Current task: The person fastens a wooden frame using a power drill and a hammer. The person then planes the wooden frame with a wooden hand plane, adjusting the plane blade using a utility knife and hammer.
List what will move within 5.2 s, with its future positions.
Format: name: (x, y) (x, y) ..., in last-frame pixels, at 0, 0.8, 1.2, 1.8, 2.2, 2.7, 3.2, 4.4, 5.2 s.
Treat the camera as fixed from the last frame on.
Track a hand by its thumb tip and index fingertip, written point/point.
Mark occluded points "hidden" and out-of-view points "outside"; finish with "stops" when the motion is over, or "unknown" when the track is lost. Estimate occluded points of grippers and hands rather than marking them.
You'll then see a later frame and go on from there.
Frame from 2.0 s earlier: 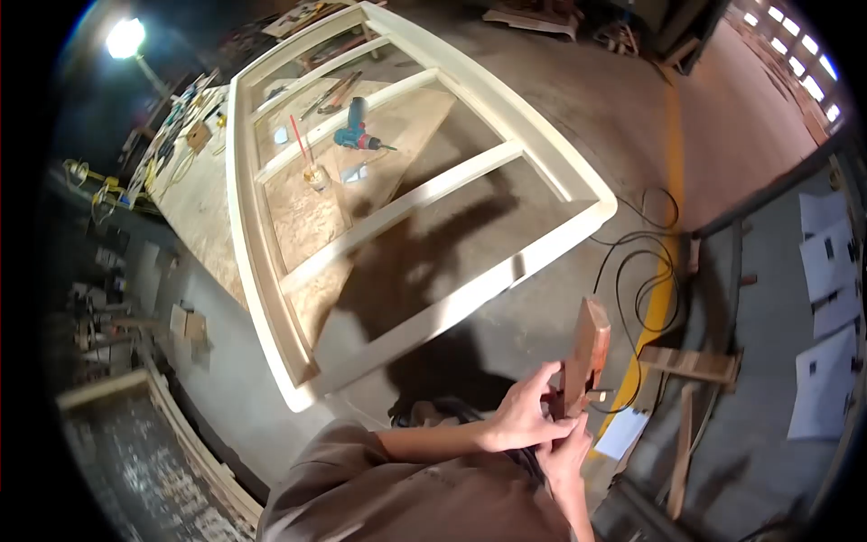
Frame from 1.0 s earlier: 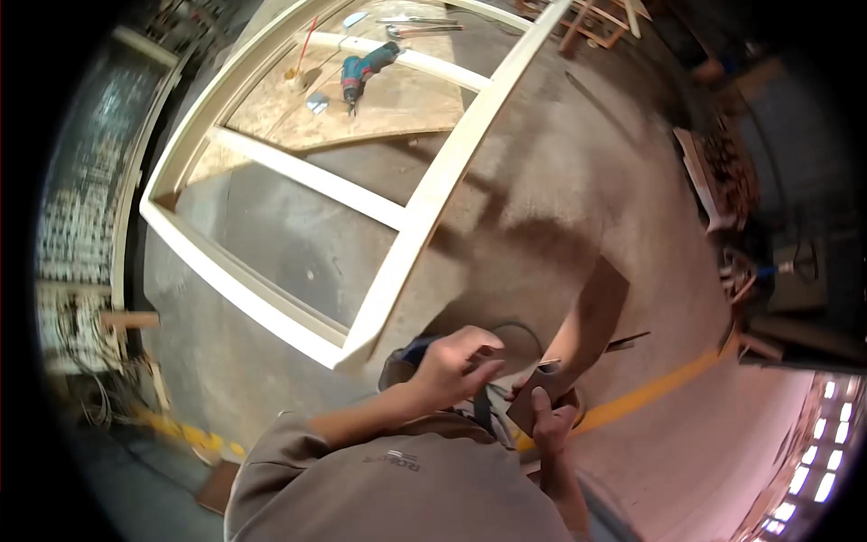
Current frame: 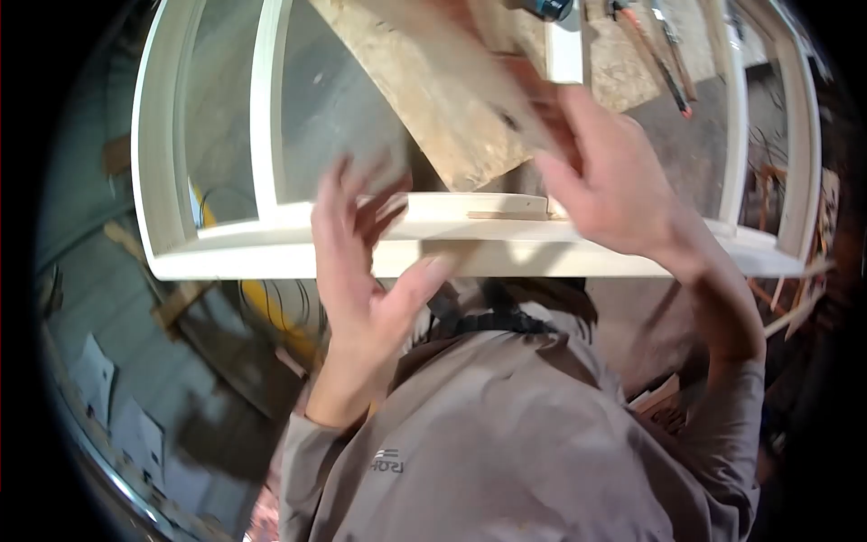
reddish-brown wooden hand plane: (494, 75) (550, 188) (509, 214) (548, 231) (550, 227) (549, 227) (548, 227) (554, 226) (511, 226)
left hand: (434, 240)/(346, 149) (535, 201)/(545, 179) (338, 225)/(325, 209) (324, 244)/(306, 239) (470, 230)/(462, 224) (471, 229)/(468, 218) (473, 231)/(469, 218) (493, 223)/(477, 220) (416, 227)/(406, 219)
right hand: (545, 156)/(546, 115) (592, 198)/(581, 173) (570, 230)/(538, 203) (631, 262)/(577, 226) (621, 249)/(577, 219) (629, 250)/(588, 224) (604, 228)/(573, 215) (612, 227)/(593, 222) (586, 233)/(553, 210)

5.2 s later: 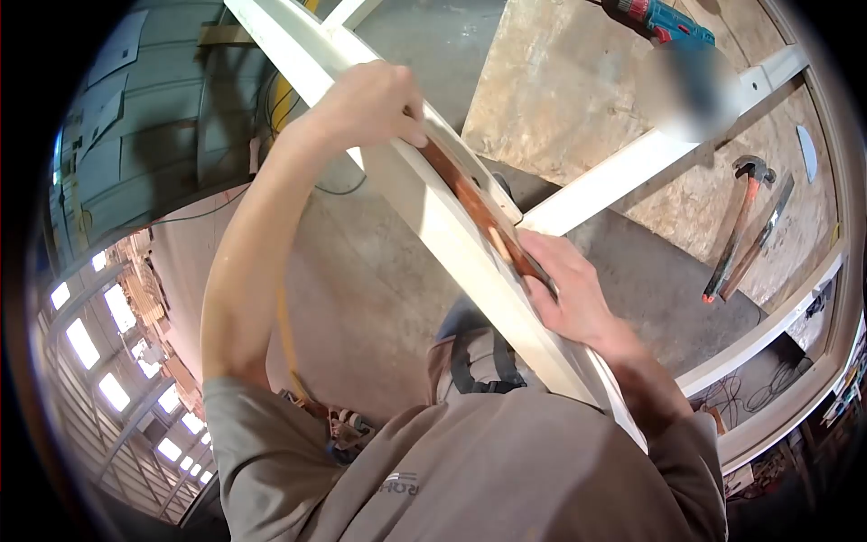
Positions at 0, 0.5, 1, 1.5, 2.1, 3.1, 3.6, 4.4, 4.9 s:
reddish-brown wooden hand plane: (477, 209) (575, 194) (621, 143) (478, 213) (517, 258) (551, 292) (573, 178) (447, 201) (473, 215)
orange-handled claw hammer: (737, 226) (737, 226) (737, 226) (737, 226) (737, 226) (737, 226) (737, 226) (650, 343) (577, 354)
left hand: (409, 131)/(411, 119) (463, 153)/(462, 143) (584, 295)/(579, 240) (431, 149)/(432, 140) (480, 225)/(482, 231) (498, 284)/(507, 261) (523, 258)/(533, 173) (388, 157)/(405, 158) (423, 170)/(446, 167)
right hand: (528, 281)/(523, 234) (656, 243)/(643, 189) (583, 247)/(618, 170) (513, 259)/(504, 218) (552, 301)/(542, 272) (575, 349)/(580, 295) (785, 291)/(836, 262) (638, 372)/(637, 368) (581, 376)/(590, 382)

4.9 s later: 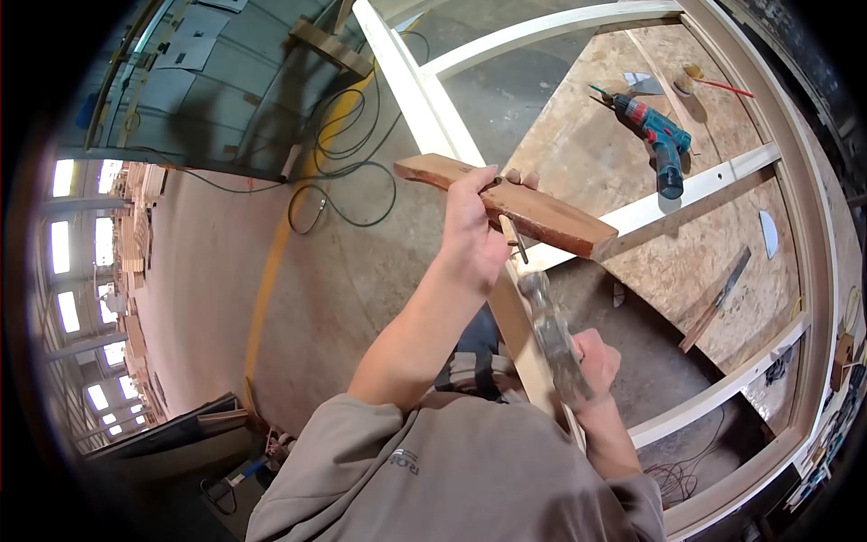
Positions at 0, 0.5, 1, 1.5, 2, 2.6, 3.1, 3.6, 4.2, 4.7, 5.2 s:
reddish-brown wooden hand plane: (508, 203) (507, 207) (484, 202) (590, 212) (510, 242) (505, 236) (508, 243) (509, 252) (495, 228) (512, 257) (650, 239)
orange-handled claw hammer: (555, 332) (554, 332) (692, 305) (666, 292) stops
left hand: (491, 166)/(500, 174) (490, 172)/(498, 179) (480, 164)/(488, 168) (560, 208)/(594, 182) (488, 199)/(488, 195) (481, 190)/(481, 194) (467, 129)/(461, 111) (443, 119)/(419, 98) (435, 122)/(417, 96) (440, 119)/(415, 96) (623, 264)/(614, 230)
right hand: (557, 348)/(566, 343) (560, 344)/(568, 344) (672, 326)/(691, 316) (650, 272)/(678, 229) (529, 288)/(533, 267) (524, 280)/(520, 252) (487, 209)/(484, 188) (504, 242)/(497, 231) (468, 175)/(466, 156) (506, 250)/(505, 248) (711, 229)/(694, 209)

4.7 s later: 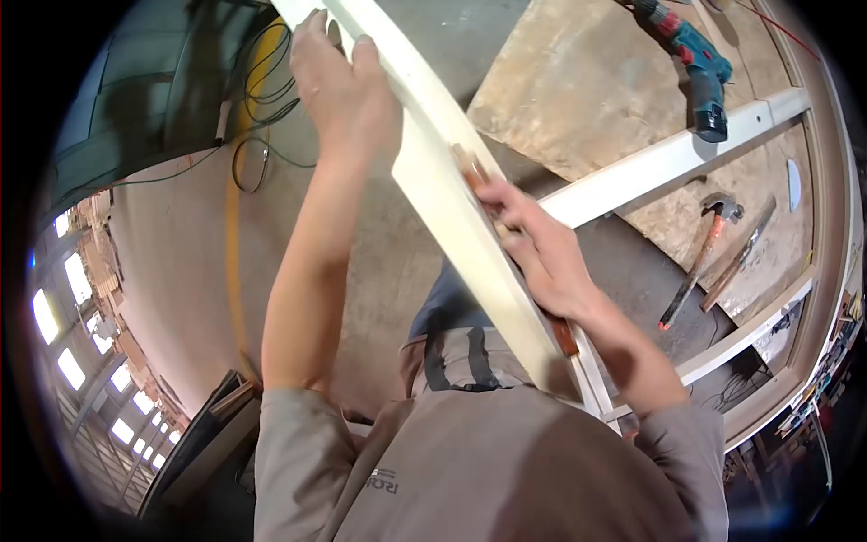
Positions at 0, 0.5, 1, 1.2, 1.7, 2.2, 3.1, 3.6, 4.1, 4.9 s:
reddish-brown wooden hand plane: (515, 244) (739, 265) (730, 291) (727, 295) (730, 302) (754, 323) (508, 219) (514, 234) (518, 241) (468, 157)
left hand: (367, 37)/(320, 12) (700, 301)/(686, 232) (666, 284)/(698, 287) (666, 296)/(694, 295) (669, 296)/(698, 304) (651, 396)/(673, 296) (374, 56)/(389, 29) (466, 137)/(479, 117) (477, 175)/(477, 162) (417, 95)/(421, 85)
right hand: (504, 233)/(502, 231) (811, 272)/(798, 233) (795, 294)/(779, 275) (791, 285)/(778, 270) (798, 296)/(784, 282) (798, 376)/(806, 324) (523, 312)/(529, 243) (545, 291)/(530, 243) (552, 304)/(545, 266) (507, 214)/(499, 185)

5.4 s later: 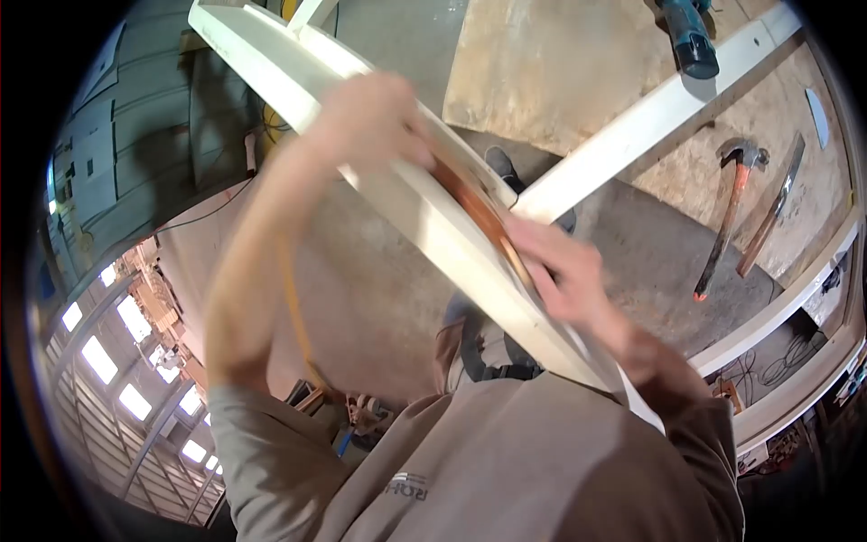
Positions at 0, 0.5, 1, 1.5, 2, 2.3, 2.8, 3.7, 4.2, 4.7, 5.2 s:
reddish-brown wooden hand plane: (477, 210) (520, 248) (489, 222) (456, 186) (515, 220) (597, 194) (663, 217) (674, 248) (654, 261) (686, 274) (607, 205)
left hand: (417, 155)/(413, 145) (461, 203)/(454, 183) (432, 166)/(427, 152) (402, 142)/(396, 130) (457, 154)/(454, 135) (563, 171)/(540, 102) (664, 206)/(653, 203) (680, 264)/(660, 37) (657, 269)/(650, 69) (700, 260)/(704, 84) (336, 140)/(332, 119)
right hand: (527, 255)/(512, 232) (559, 287)/(545, 266) (536, 264)/(519, 242) (506, 236)/(490, 213) (557, 287)/(561, 245) (647, 265)/(623, 200) (681, 270)/(647, 237) (695, 282)/(648, 256) (687, 281)/(639, 272) (693, 300)/(658, 301) (630, 291)/(638, 239)

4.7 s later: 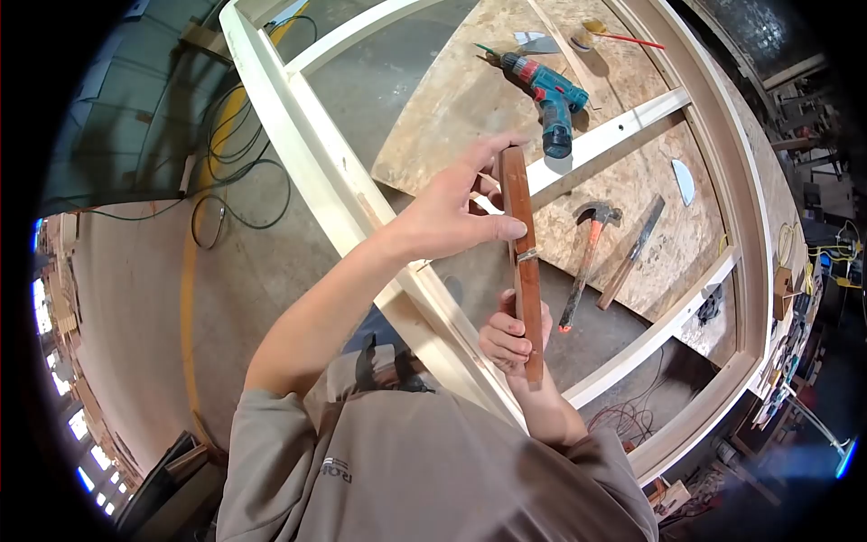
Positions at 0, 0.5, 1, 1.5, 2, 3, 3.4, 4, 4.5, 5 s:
reddish-brown wooden hand plane: (523, 260) (477, 241) (402, 246) (410, 267) (415, 271) (388, 238) (397, 249) (372, 210) (405, 173) (435, 190)
large pale wooden frame with crossbars: (555, 168) (555, 168) (555, 168) (555, 168) (555, 168) (555, 168) (555, 168) (550, 94) (547, 112) (572, 127)
left hand: (519, 232)/(523, 143) (316, 157)/(320, 142) (367, 184)/(374, 171) (374, 219)/(379, 210) (378, 225)/(382, 213) (353, 191)/(353, 184) (356, 208)/(360, 203) (289, 132)/(314, 123) (329, 95)/(338, 88) (400, 137)/(404, 124)
right hand: (541, 298)/(510, 292) (494, 302)/(500, 265) (428, 293)/(425, 258) (449, 317)/(432, 287) (447, 314)/(436, 291) (420, 275)/(411, 257) (434, 296)/(420, 281) (413, 272)/(390, 242) (447, 233)/(430, 204) (474, 248)/(460, 229)

